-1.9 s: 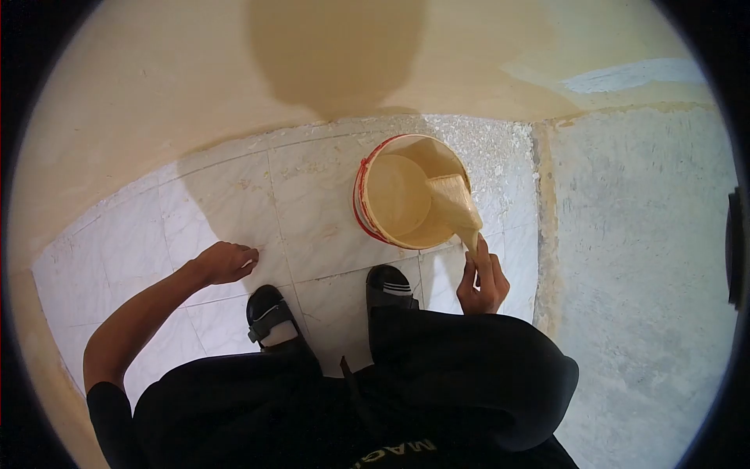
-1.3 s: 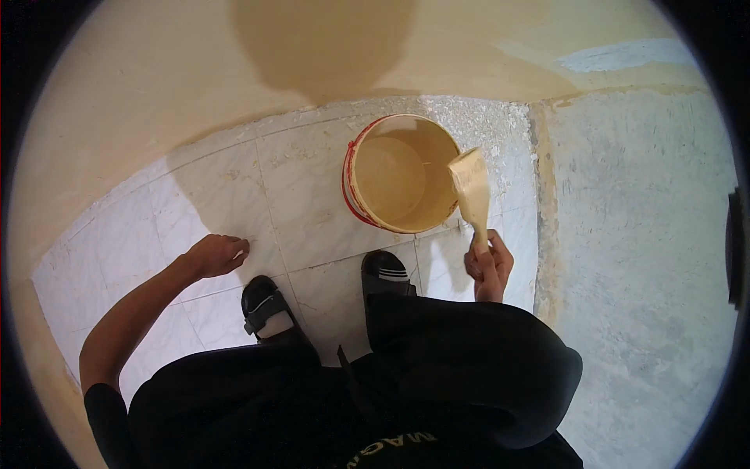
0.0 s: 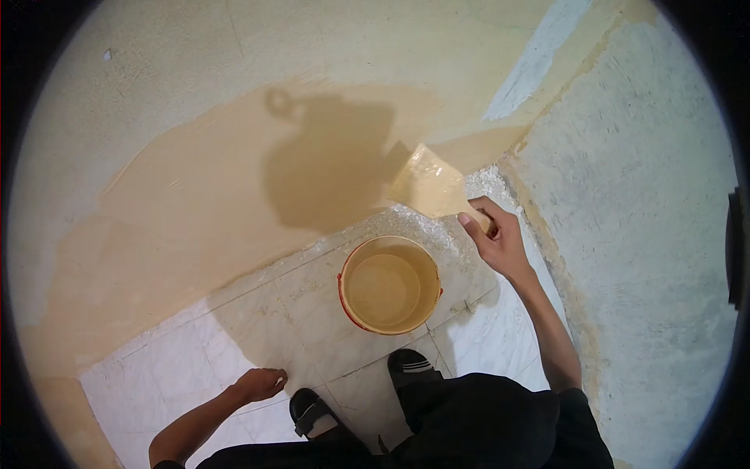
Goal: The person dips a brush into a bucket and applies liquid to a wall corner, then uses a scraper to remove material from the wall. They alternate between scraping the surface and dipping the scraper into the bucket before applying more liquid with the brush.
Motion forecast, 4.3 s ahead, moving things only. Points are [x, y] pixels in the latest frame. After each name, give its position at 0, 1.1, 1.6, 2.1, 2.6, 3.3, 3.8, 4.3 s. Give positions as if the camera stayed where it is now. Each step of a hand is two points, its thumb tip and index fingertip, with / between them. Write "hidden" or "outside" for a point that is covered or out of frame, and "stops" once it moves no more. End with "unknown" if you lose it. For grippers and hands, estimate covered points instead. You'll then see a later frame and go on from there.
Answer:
wide paint-covered brush: [441, 191] [388, 160] [524, 137] [471, 138] [420, 152] [490, 143] [482, 144] [479, 143]
left hand: [284, 384]/[283, 380] [281, 373]/[280, 369] [287, 376]/[287, 371] [295, 371]/[296, 365] [302, 357]/[302, 352] [313, 353]/[311, 348] [320, 365]/[315, 360] [331, 372]/[326, 367]
right hand: [463, 218]/[464, 212] [429, 187]/[428, 173] [540, 163]/[542, 156] [492, 162]/[490, 155] [457, 177]/[456, 166] [484, 178]/[484, 169] [499, 170]/[494, 155] [479, 179]/[477, 167]

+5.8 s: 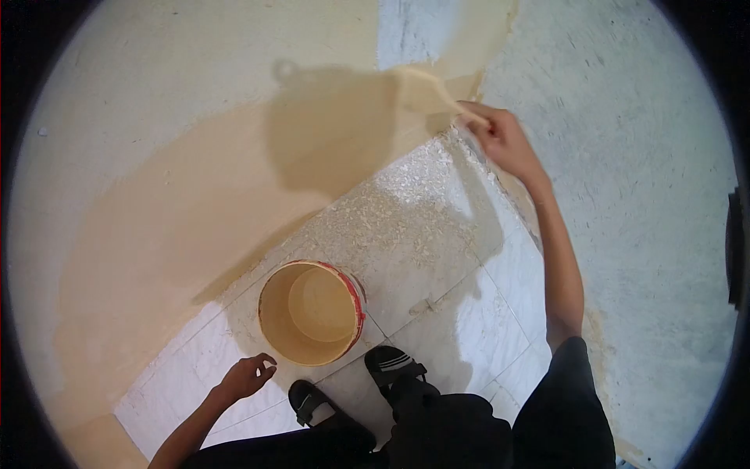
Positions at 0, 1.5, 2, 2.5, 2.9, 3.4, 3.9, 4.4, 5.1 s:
wide paint-covered brush: [431, 94] [504, 79] [486, 101] [396, 169] [296, 326] [308, 307] [309, 309] [340, 322] [351, 324]
left hand: [273, 371]/[269, 366] [279, 363]/[268, 361] [279, 371]/[276, 366] [265, 363]/[258, 333] [320, 395]/[319, 386] [317, 389]/[315, 382] [312, 386]/[310, 381] [303, 385]/[305, 383] [261, 391]/[262, 386]
right hand: [470, 123]/[455, 104] [496, 112]/[502, 106] [487, 134]/[485, 128] [441, 201]/[430, 183] [341, 323]/[311, 309] [334, 302]/[319, 295] [338, 310]/[326, 296] [375, 323]/[382, 339] [368, 348]/[392, 366]

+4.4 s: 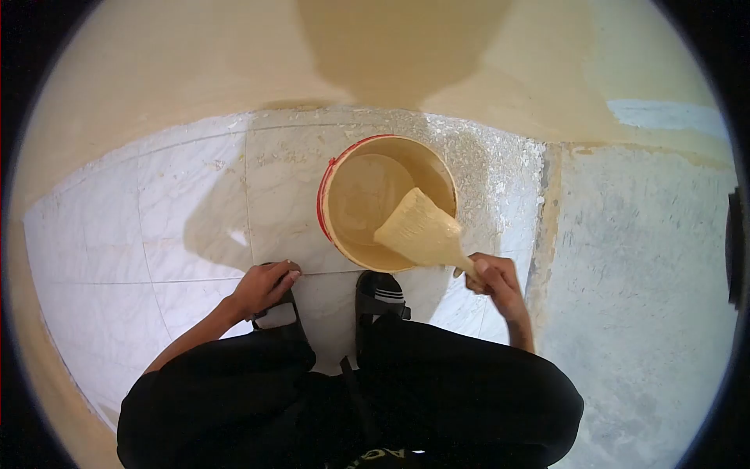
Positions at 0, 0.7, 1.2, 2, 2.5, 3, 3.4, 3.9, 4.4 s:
wide paint-covered brush: [429, 236] [418, 242] [607, 211] [600, 163] [581, 165] [548, 166] [635, 158] [633, 160] [599, 171]
left hand: [295, 276]/[295, 273] [248, 263]/[251, 256] [301, 283]/[309, 280] [320, 284]/[323, 278] [302, 282]/[303, 279] [306, 279]/[307, 275] [306, 281]/[305, 277] [308, 278]/[306, 275] [302, 277]/[300, 274]
right hand: [481, 262]/[461, 278] [426, 276]/[436, 306] [594, 241]/[572, 233] [593, 179]/[580, 183] [572, 180]/[562, 187] [552, 174]/[542, 184] [624, 181]/[607, 173] [621, 180]/[607, 180] [587, 185]/[573, 186]

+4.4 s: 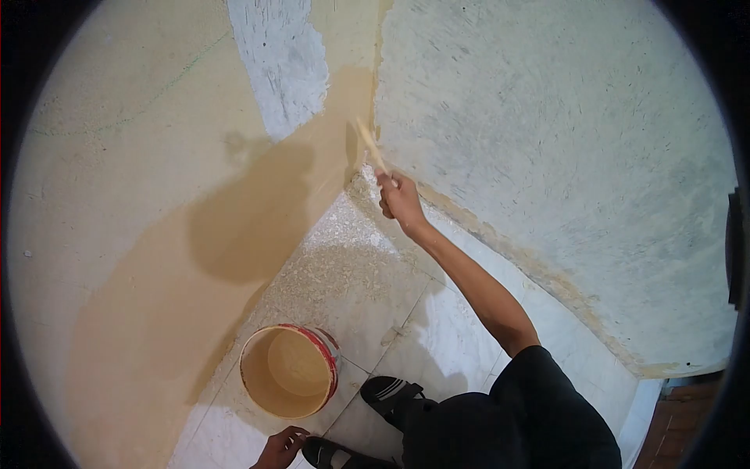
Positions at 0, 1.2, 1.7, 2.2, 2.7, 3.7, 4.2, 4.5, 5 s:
wide paint-covered brush: [373, 148] [366, 92] [234, 264] [281, 381] [281, 375] [305, 377] [314, 357] [334, 208] [310, 111]
left hand: [304, 438]/[306, 435] [308, 440]/[310, 436] [311, 434]/[313, 428] [313, 429]/[313, 425] [312, 443]/[313, 437] [314, 455]/[316, 454] [309, 443]/[310, 441] [315, 451]/[315, 447] [296, 436]/[295, 429]
right hand: [379, 172]/[377, 187] [378, 115]/[370, 127] [284, 281]/[284, 292] [295, 375]/[301, 368] [284, 369]/[291, 360] [336, 374]/[347, 404] [343, 348]/[351, 387] [363, 233]/[351, 242] [327, 143]/[320, 126]

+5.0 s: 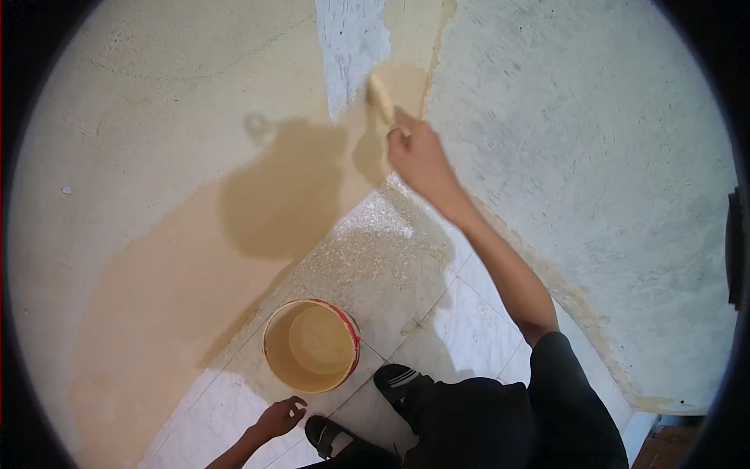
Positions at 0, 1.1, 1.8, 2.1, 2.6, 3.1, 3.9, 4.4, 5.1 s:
wide paint-covered brush: [383, 101] [309, 153] [317, 182] [367, 123] [368, 115] [234, 229] [144, 264] [289, 145] [111, 312]
left hand: [305, 413]/[305, 406] [308, 411]/[307, 406] [314, 423]/[313, 416] [308, 412]/[307, 404] [314, 421]/[312, 413] [325, 426]/[325, 421] [323, 432]/[323, 430] [324, 442]/[322, 439] [322, 423]/[321, 416]
right hand: [397, 133]/[389, 116] [349, 187]/[335, 165] [349, 210]/[335, 187] [398, 145]/[385, 129] [376, 160]/[377, 140] [285, 273]/[267, 237] [209, 346]/[184, 276] [335, 173]/[323, 155] [170, 349]/[147, 300]

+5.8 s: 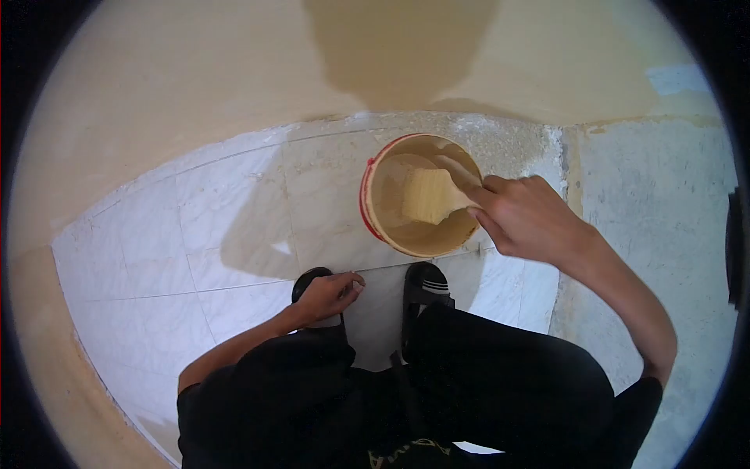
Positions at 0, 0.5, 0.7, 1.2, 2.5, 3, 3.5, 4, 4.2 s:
wide paint-covered brush: [437, 196] [408, 193] [407, 193] [419, 197] [462, 237] [474, 228] [468, 224] [525, 201] [586, 186]
left hand: [358, 291]/[358, 285] [358, 287]/[358, 278] [359, 285]/[358, 276] [359, 285]/[357, 277] [362, 277]/[356, 273] [361, 275]/[356, 273] [360, 276]/[357, 272] [361, 283]/[353, 280] [362, 283]/[356, 284]
right hand: [481, 210]/[473, 191] [445, 202]/[440, 188] [440, 203]/[434, 189] [464, 213]/[455, 201] [487, 249]/[473, 277] [481, 248]/[482, 282] [496, 236]/[480, 287] [535, 236]/[495, 244] [579, 223]/[566, 216]

